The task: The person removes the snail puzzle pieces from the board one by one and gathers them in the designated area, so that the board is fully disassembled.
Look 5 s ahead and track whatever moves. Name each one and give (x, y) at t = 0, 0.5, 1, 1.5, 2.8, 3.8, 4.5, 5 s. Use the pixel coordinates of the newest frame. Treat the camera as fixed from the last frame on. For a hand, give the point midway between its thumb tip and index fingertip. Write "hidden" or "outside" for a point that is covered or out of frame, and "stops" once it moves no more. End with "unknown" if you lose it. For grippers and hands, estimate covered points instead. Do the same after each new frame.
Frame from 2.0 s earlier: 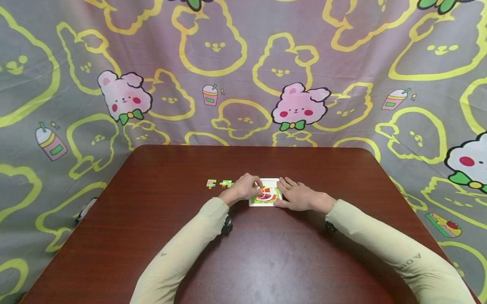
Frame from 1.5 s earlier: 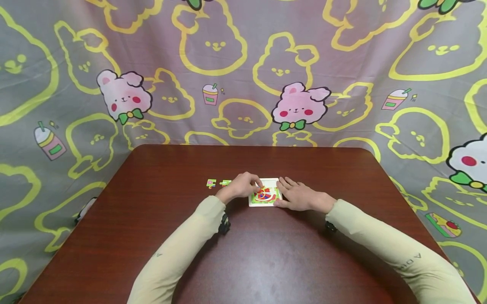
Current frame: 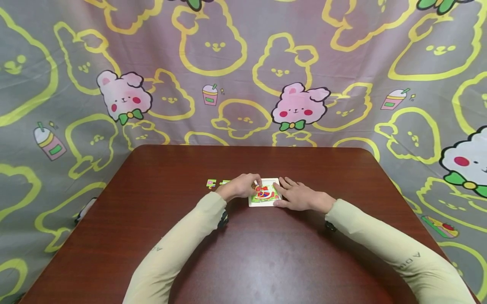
green puzzle piece with red patch: (257, 190) (258, 191) (258, 190) (252, 182) (213, 189) (208, 194) stops
left hand: (258, 191) (256, 191) (257, 191) (253, 185) (213, 188) (208, 193) (210, 188) (226, 181)

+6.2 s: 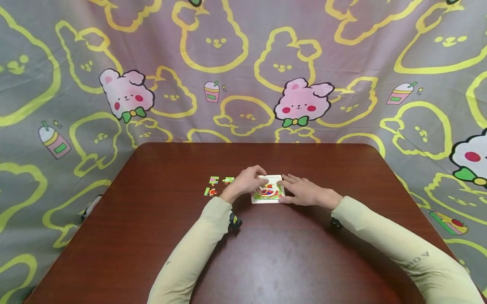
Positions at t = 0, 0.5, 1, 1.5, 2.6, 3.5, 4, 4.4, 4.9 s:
red and purple center puzzle piece: (267, 187) (268, 187) (268, 188) (268, 187) (268, 187) (261, 183) (246, 185) (237, 186) (228, 192)
left hand: (267, 179) (268, 188) (269, 189) (269, 189) (268, 181) (260, 177) (247, 179) (236, 180) (229, 185)

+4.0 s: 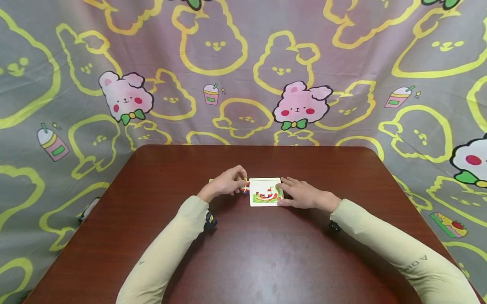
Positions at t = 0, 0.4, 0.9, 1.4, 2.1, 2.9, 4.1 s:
red and purple center puzzle piece: (245, 187) (235, 188) (226, 194) stops
left hand: (246, 181) (235, 183) (228, 187) (226, 190) (225, 186) (242, 183) (273, 186)

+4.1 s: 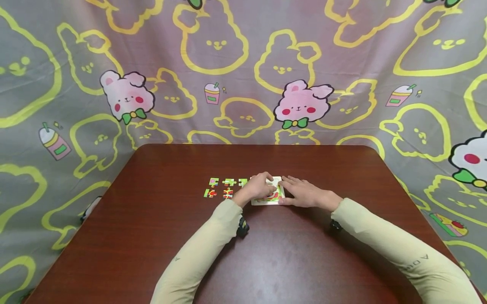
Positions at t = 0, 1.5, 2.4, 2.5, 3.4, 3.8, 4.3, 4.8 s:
green and white puzzle piece: (276, 190) (276, 190) (275, 189) (275, 188) (246, 184) (241, 190) (242, 193) (242, 194)
left hand: (274, 185) (272, 186) (271, 186) (269, 185) (242, 181) (237, 188) (238, 192) (243, 187)

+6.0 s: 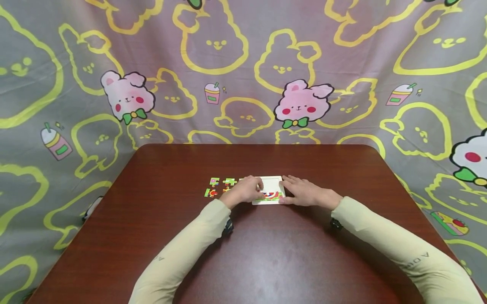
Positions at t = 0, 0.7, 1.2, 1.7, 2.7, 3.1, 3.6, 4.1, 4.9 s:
green corner puzzle piece: (259, 198) (259, 198) (259, 198) (254, 193) (223, 189) (212, 198) (210, 205) stops
left hand: (263, 194) (262, 194) (261, 192) (255, 189) (224, 184) (214, 193) (212, 200) (212, 200) (226, 185)

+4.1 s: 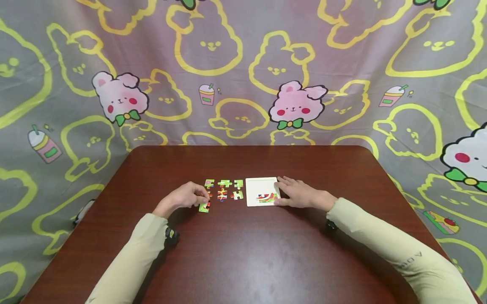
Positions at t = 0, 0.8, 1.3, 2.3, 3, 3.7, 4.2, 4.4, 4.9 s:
left hand: (207, 202) (221, 187) (239, 182) (261, 194) (263, 198) (263, 200) (262, 197) (263, 196) (258, 192)

